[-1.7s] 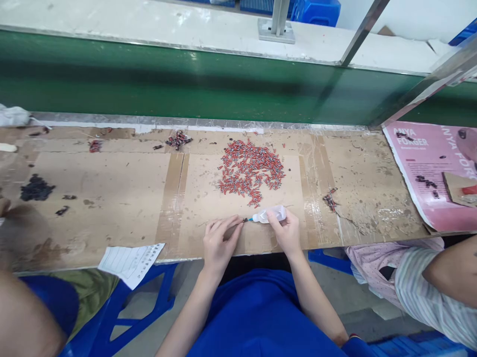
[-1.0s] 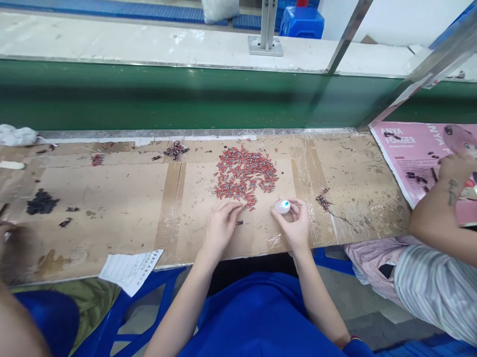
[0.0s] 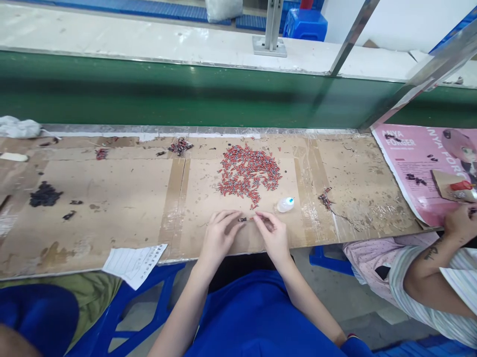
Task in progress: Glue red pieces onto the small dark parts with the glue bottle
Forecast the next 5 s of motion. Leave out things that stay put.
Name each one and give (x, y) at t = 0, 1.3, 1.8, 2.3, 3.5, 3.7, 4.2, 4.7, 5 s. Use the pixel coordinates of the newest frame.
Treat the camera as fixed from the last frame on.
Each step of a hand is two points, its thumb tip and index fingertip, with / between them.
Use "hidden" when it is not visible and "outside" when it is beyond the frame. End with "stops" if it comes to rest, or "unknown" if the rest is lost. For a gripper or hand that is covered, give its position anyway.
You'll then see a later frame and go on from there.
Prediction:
small dark plastic part: (243, 219) (250, 225) (251, 228) (250, 230) (250, 235) (251, 235) (257, 228) (240, 214) (227, 213)
tiny red piece: (253, 215) (253, 225) (254, 228) (255, 229) (253, 235) (254, 235) (259, 228) (242, 214) (228, 213)
left hand: (243, 222)/(245, 216) (251, 228)/(252, 224) (253, 230)/(254, 227) (251, 233)/(254, 230) (249, 236)/(252, 236) (250, 237)/(254, 236) (254, 230)/(257, 228) (241, 217)/(240, 214) (226, 217)/(224, 213)
right hand: (254, 218)/(252, 215) (258, 228)/(248, 223) (259, 232)/(251, 228) (256, 232)/(250, 228) (256, 238)/(254, 240) (256, 239)/(256, 241) (262, 226)/(259, 233) (263, 224)/(258, 219) (258, 220)/(251, 217)

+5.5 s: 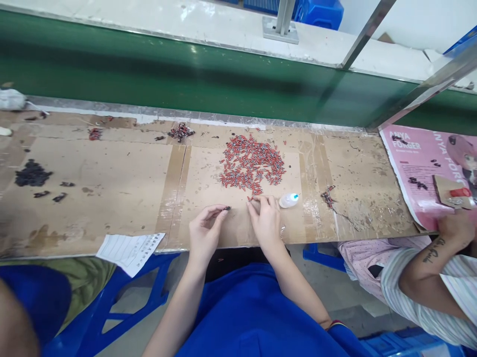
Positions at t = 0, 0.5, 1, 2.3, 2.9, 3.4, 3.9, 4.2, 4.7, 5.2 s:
small dark plastic part: (227, 208) (228, 207) (240, 217) (250, 222) (250, 225) (301, 216) hidden hidden hidden hidden
tiny red piece: (229, 208) (229, 207) (240, 217) (250, 222) (251, 225) (301, 216) hidden hidden hidden hidden
tiny red piece: (250, 199) (245, 203) (243, 216) (253, 222) (254, 224) (303, 216) hidden hidden hidden hidden
left hand: (227, 211)/(226, 208) (229, 212)/(228, 208) (237, 221)/(239, 217) (249, 227)/(251, 222) (254, 228)/(255, 223) (218, 266)/(222, 264) (219, 269)/(225, 267) (212, 217)/(217, 216) (84, 176)/(60, 176) (150, 190)/(149, 192)
right hand: (248, 201)/(248, 200) (248, 204)/(242, 204) (245, 218)/(240, 217) (256, 227)/(250, 223) (253, 227)/(253, 220) (305, 218)/(305, 215) (317, 205)/(318, 197) (290, 212)/(295, 196) (282, 201)/(287, 194) (284, 205)/(288, 198)

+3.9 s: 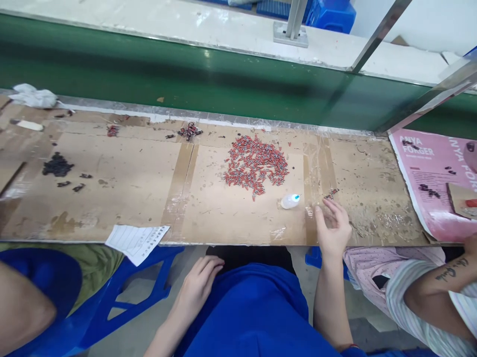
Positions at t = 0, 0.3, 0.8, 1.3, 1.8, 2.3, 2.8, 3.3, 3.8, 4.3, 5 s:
small translucent glue bottle with teal tip: (290, 201) (290, 201) (294, 198) (296, 202) (302, 208) (308, 212) (303, 213) (288, 215) (277, 215) stops
small dark plastic part: hidden hidden hidden hidden (236, 210) (241, 212) (245, 214) (250, 217) stops
left hand: (218, 266)/(225, 264) (215, 213)/(219, 213) (101, 169)/(81, 168) (159, 185)/(157, 187) (243, 212)/(241, 205) (250, 221)/(261, 217) (249, 215)/(256, 216) (242, 219)/(252, 215) (245, 214)/(249, 214) stops
right hand: (319, 208)/(321, 200) (291, 214)/(298, 198) (285, 202)/(290, 196) (286, 207)/(290, 200) (295, 213)/(298, 204) (307, 210)/(305, 207) (304, 212)/(296, 208) (285, 212)/(283, 216) (272, 212)/(273, 215) stops

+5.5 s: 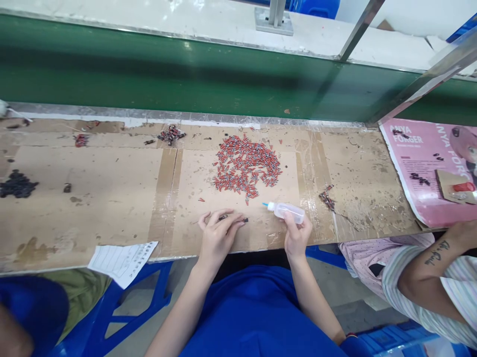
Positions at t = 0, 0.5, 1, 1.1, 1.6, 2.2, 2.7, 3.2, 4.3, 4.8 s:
small translucent glue bottle with teal tip: (287, 211) (281, 199) (281, 199) (281, 199) (281, 199) (281, 199) (281, 199) (281, 199) (281, 199) (288, 211)
small dark plastic part: (245, 219) (226, 221) (218, 224) (217, 226) (228, 225) (234, 229) (239, 231) (244, 229) hidden hidden
small dark plastic part: (223, 216) (223, 216) (223, 216) (223, 216) (223, 216) (223, 216) (223, 216) (223, 216) (227, 217) (237, 218)
tiny red piece: hidden hidden (251, 197) (249, 197) (237, 217) (236, 226) (242, 231) (247, 229) hidden hidden
left hand: (240, 219)/(243, 218) (226, 224)/(227, 219) (219, 228)/(218, 224) (218, 227)/(217, 226) (226, 230)/(232, 219) (232, 233)/(239, 229) (239, 234)/(243, 232) (246, 232)/(249, 230) (225, 217)/(231, 218) (237, 218)/(246, 217)
right hand: (282, 212)/(284, 210) (276, 210)/(296, 202) (252, 201)/(246, 199) (252, 202)/(244, 198) (238, 223)/(233, 218) (238, 229)/(234, 227) (245, 232)/(238, 230) (251, 232)/(243, 228) (273, 206)/(282, 196) (283, 215)/(285, 208)

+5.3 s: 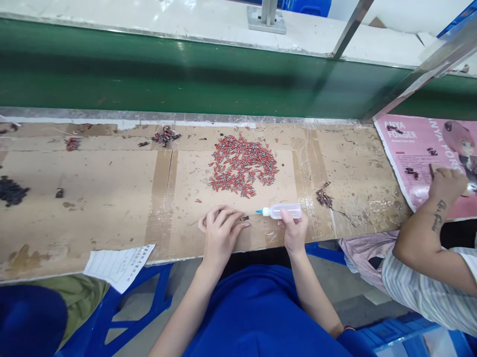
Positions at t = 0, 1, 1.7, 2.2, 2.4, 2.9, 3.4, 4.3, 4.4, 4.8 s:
small translucent glue bottle with teal tip: (282, 211) (272, 214) (272, 214) (274, 214) (289, 207) (292, 199) stops
small dark plastic part: (244, 218) (245, 217) (245, 218) (246, 217) (246, 217) (231, 218) (220, 220) (236, 226) (237, 227) (240, 229)
tiny red piece: hidden hidden hidden hidden hidden hidden (246, 195) (238, 223) (239, 224) (243, 228)
left hand: (244, 220)/(243, 215) (240, 217)/(244, 218) (240, 217)/(244, 219) (240, 217)/(243, 219) (241, 218)/(244, 217) (226, 220)/(233, 218) (218, 223)/(221, 219) (238, 229)/(238, 224) (239, 229)/(240, 225) (241, 230)/(244, 226)
right hand: (280, 209)/(280, 213) (268, 211)/(269, 215) (267, 212)/(270, 217) (270, 211)/(272, 215) (284, 207)/(286, 206) (281, 207)/(306, 197) (249, 196)/(245, 195) (238, 226)/(241, 222) (239, 226)/(243, 222) (242, 231)/(247, 222)

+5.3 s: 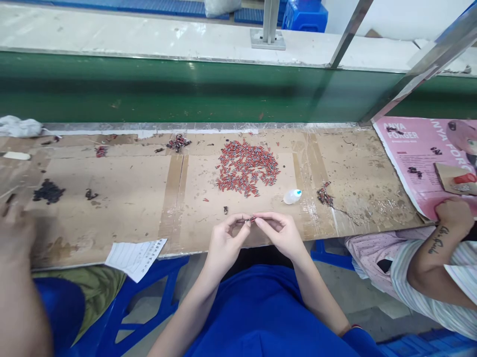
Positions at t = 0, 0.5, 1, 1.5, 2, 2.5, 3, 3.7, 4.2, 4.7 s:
small translucent glue bottle with teal tip: (292, 196) (292, 196) (293, 194) (283, 206) (269, 208) (268, 209) (269, 208) (271, 208) (289, 197) (286, 194)
small dark plastic part: (250, 219) (295, 209) (306, 206) (317, 204) stops
small dark plastic part: (226, 209) (227, 209) (228, 208) (243, 213) (243, 212) (243, 212) (243, 212) (243, 212) (241, 212) (231, 214)
tiny red piece: (253, 218) (297, 209) (308, 206) (318, 204) stops
left hand: (252, 221)/(252, 220) (241, 216)/(242, 208) (227, 213)/(229, 212) (239, 215)/(240, 209) (240, 215)/(237, 205) (240, 216)/(237, 205) (240, 215)/(237, 205) (240, 216)/(236, 206) (239, 216)/(238, 211) (231, 218)/(226, 211)
right hand: (253, 222)/(250, 218) (298, 211)/(298, 207) (284, 201)/(294, 193) (280, 204)/(279, 203) (263, 206)/(267, 213) (262, 207)/(264, 213) (263, 206)/(265, 212) (268, 204)/(270, 210) (278, 197)/(295, 193) (260, 203)/(250, 197)

